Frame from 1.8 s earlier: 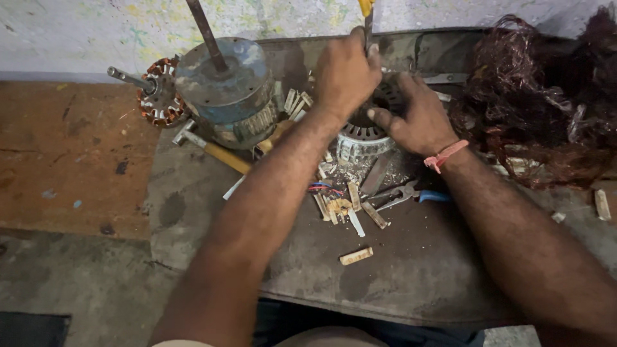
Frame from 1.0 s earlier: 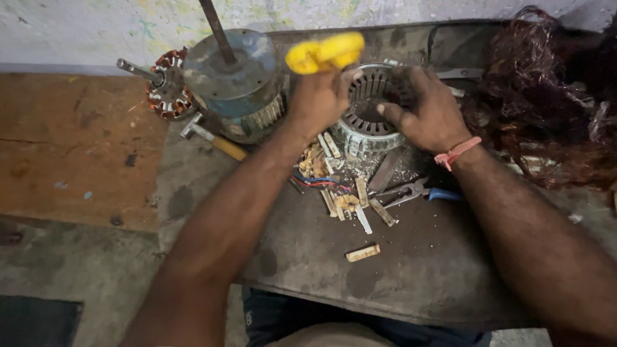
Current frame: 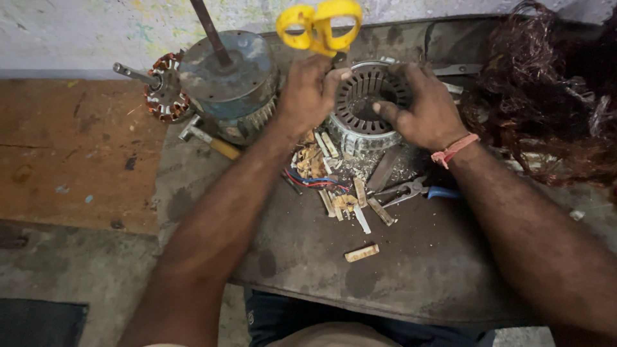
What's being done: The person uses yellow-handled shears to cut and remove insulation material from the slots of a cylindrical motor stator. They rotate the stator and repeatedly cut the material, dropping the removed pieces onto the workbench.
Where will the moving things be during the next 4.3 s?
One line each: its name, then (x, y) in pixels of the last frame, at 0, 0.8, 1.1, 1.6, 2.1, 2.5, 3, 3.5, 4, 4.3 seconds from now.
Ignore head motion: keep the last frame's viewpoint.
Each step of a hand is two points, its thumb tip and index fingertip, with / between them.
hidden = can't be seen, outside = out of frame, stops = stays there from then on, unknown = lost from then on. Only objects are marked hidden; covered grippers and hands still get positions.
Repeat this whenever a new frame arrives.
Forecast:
yellow-handled shears: (319, 40) (390, 30) (472, 68) (465, 78) (427, 85) (398, 107) (424, 89) (458, 67) (434, 95) (458, 114)
slotted cylindrical motor stator: (369, 109) (369, 109) (369, 109) (368, 110) (362, 116) (353, 113) (358, 112) stops
left hand: (347, 70)/(338, 73) (363, 64)/(368, 52) (388, 90)/(388, 85) (354, 100)/(343, 70) (354, 104)/(349, 87) (349, 107)/(350, 80) (352, 103)/(345, 80) (355, 103)/(340, 69) stops
right hand: (379, 109)/(397, 71) (377, 107)/(397, 70) (390, 103)/(392, 70) (393, 81)/(399, 72) (373, 85)/(378, 79) (376, 93)/(369, 83) (385, 83)/(391, 81) (396, 82)/(398, 73) (388, 84)/(389, 86) (414, 95)/(400, 81)

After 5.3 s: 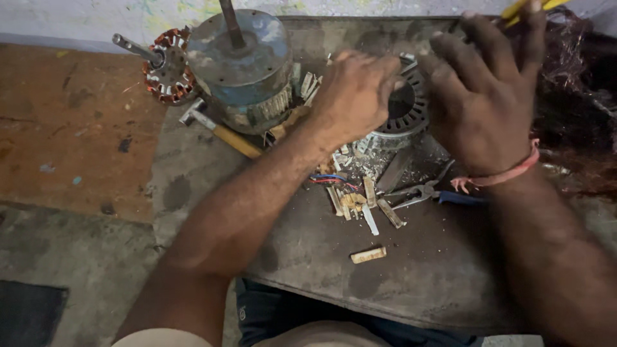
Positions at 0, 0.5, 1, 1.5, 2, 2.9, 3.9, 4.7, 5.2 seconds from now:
yellow-handled shears: (513, 13) (573, 9) (577, 121) (567, 127) (515, 126) (498, 153) (501, 124) (484, 139) (470, 152)
slotted cylindrical motor stator: (401, 104) (395, 105) (398, 85) (384, 65) (386, 66) (389, 67) (381, 66) (378, 63) (372, 66)
left hand: (395, 77)/(391, 81) (421, 160)/(402, 100) (408, 97)/(392, 78) (383, 12)/(371, 30) (413, 32)/(386, 5) (415, 38)/(395, 9) (400, 24)/outside (392, 25)/(371, 2) (393, 23)/outside
right hand: (436, 62)/(431, 56) (527, 53)/(533, 29) (489, 60)/(495, 44) (454, 103)/(448, 90) (429, 101)/(424, 78) (392, 130)/(380, 117) (416, 92)/(415, 90) (399, 104)/(403, 92) (388, 120)/(386, 104)

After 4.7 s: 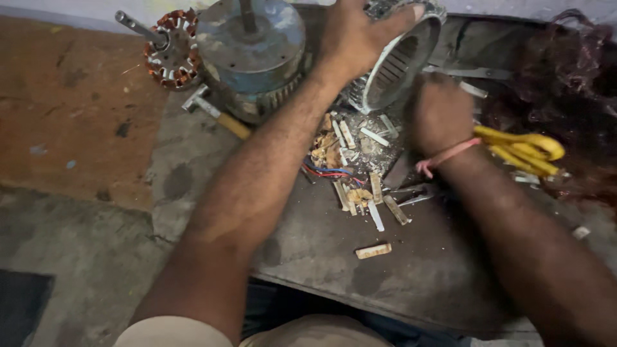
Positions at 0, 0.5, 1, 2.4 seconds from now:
yellow-handled shears: (494, 142) (479, 153) (513, 117) (554, 132)
left hand: (413, 19)/outside (416, 17)/outside (411, 16)/outside (427, 10)/(420, 35)
right hand: (410, 101)/(414, 89) (398, 117)/(397, 100) (422, 91)/(423, 84) (457, 100)/(455, 94)

